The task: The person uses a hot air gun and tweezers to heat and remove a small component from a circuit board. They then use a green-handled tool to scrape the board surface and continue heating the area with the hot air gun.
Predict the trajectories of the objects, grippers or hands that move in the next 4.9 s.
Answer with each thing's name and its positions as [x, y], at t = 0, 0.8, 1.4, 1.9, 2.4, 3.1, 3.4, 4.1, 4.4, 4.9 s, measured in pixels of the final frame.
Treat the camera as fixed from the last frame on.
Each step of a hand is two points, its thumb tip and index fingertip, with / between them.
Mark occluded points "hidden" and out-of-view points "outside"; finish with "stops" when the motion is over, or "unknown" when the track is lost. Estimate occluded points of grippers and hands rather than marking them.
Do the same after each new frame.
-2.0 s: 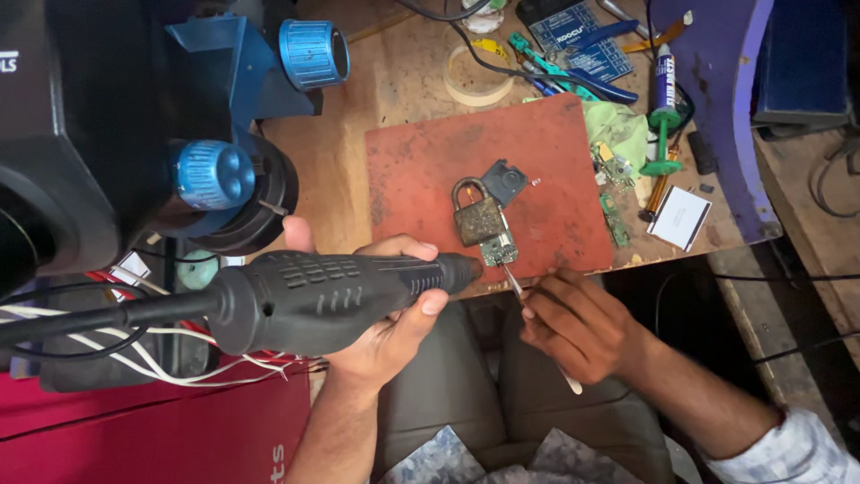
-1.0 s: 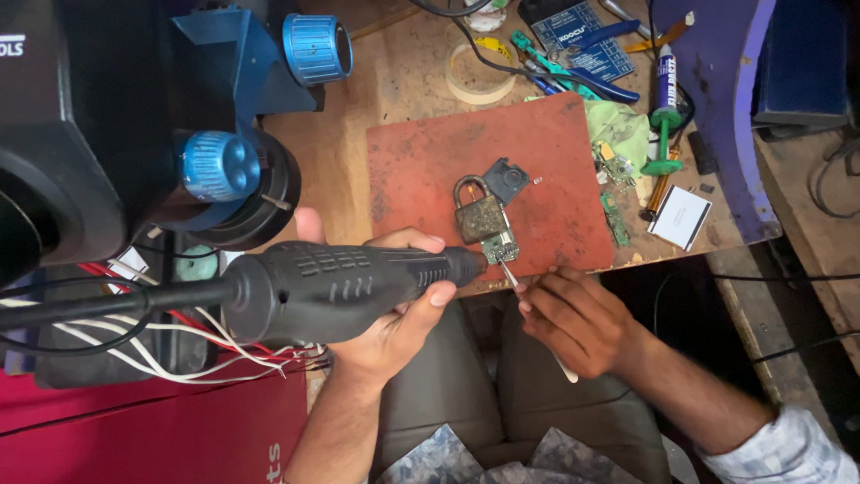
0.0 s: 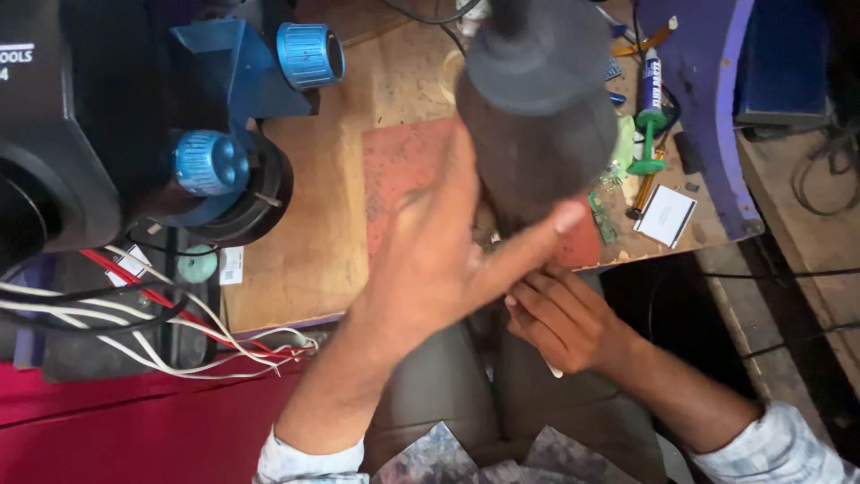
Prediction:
black hot air gun: [533, 134] [427, 189] [404, 185] [393, 194] [390, 191] [408, 180] [401, 184] [390, 228] [396, 236] [360, 190]
metal tweezers: [528, 323] [524, 318] [520, 307] [520, 306] [519, 303] [516, 312] [519, 313] [512, 330] [544, 351] [542, 350]
left hand: [548, 234]/[457, 109] [496, 254]/[460, 199] [493, 239]/[455, 196] [481, 240]/[435, 181] [482, 235]/[440, 188] [488, 242]/[447, 191] [487, 243]/[446, 193] [404, 242]/[373, 212] [413, 257]/[378, 220] [466, 250]/[431, 208]
right hand: [511, 312]/[518, 299] [512, 310]/[515, 298] [519, 305]/[516, 294] [516, 305]/[517, 295] [518, 305]/[519, 295] [513, 315]/[516, 299] [518, 319]/[515, 301] [525, 375]/[535, 362] [558, 403]/[572, 385] [547, 358]/[547, 344]

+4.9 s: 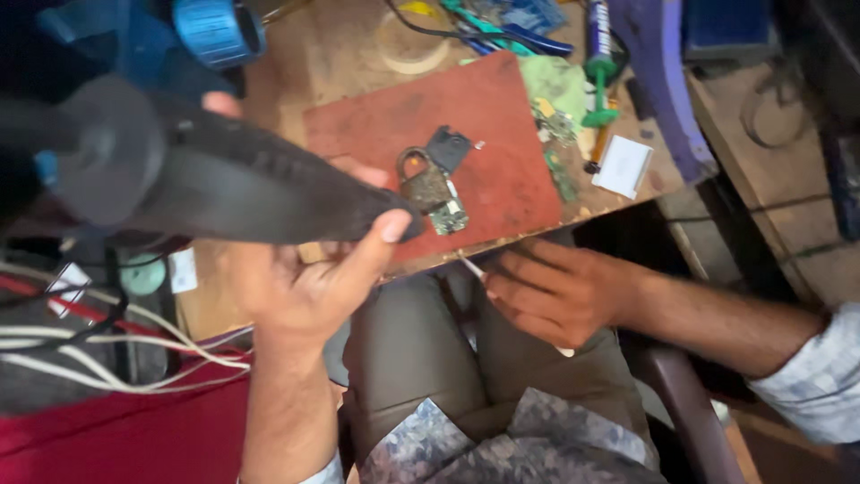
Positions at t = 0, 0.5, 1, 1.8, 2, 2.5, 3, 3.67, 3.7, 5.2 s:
black hot air gun: [235, 179] [273, 175] [271, 178] [317, 186] [319, 173] [333, 165] [329, 156] [334, 166] [335, 165] [304, 186]
metal tweezers: [504, 294] [470, 277] [461, 263] [463, 264] [464, 264] [464, 263] [462, 261] [464, 262] [464, 262] [457, 255]
left hand: [392, 216]/[335, 178] [388, 221]/[329, 177] [379, 214]/[312, 175] [407, 220]/[354, 178] [410, 214]/[352, 181] [411, 204]/[347, 166] [406, 195]/[332, 150] [413, 208]/[344, 163] [414, 208]/[344, 163] [388, 208]/[276, 129]
right hand: [511, 301]/[508, 288] [464, 272]/[462, 262] [456, 260]/[451, 249] [455, 258]/[455, 247] [457, 259]/[455, 246] [456, 256]/[456, 245] [457, 259]/[457, 244] [457, 257]/[457, 245] [457, 257]/[457, 246] [462, 262]/[459, 250]

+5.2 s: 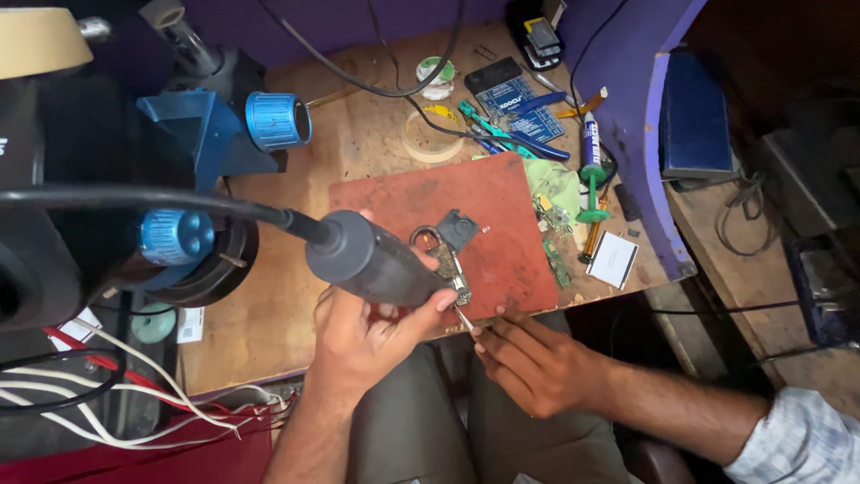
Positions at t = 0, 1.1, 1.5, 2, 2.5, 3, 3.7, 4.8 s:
black hot air gun: [383, 265] [365, 254] [371, 259] [371, 257] [367, 261] [369, 258] [374, 269] [366, 269]

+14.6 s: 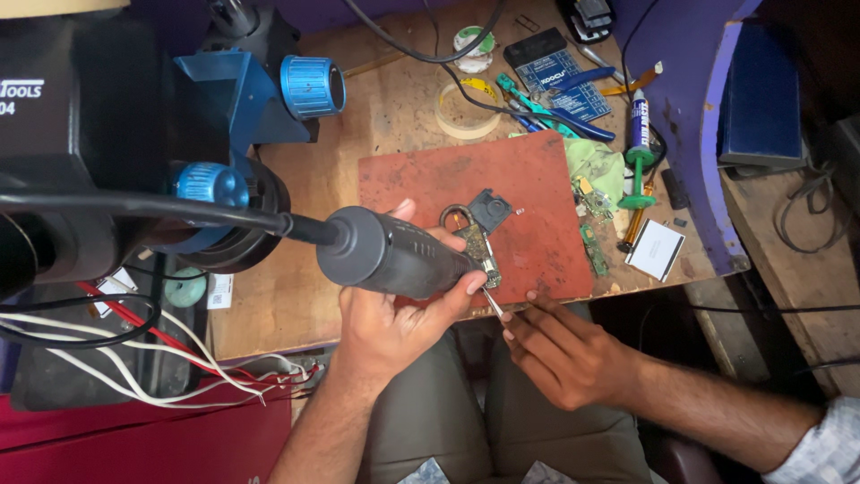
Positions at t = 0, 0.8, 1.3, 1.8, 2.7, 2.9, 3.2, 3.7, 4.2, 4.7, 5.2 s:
black hot air gun: [396, 258] [396, 259] [409, 252] [402, 249] [403, 250] [401, 252] [386, 253] [386, 201] [441, 147] [441, 174] [412, 170]
left hand: [477, 280]/[410, 208] [478, 282]/[419, 216] [484, 286]/[420, 203] [477, 276]/[410, 202] [481, 281]/[416, 203] [476, 278]/[414, 206] [465, 272]/[421, 228] [464, 210]/[448, 221] [519, 194]/[492, 201] [501, 219]/[484, 194] [454, 202]/[448, 189]

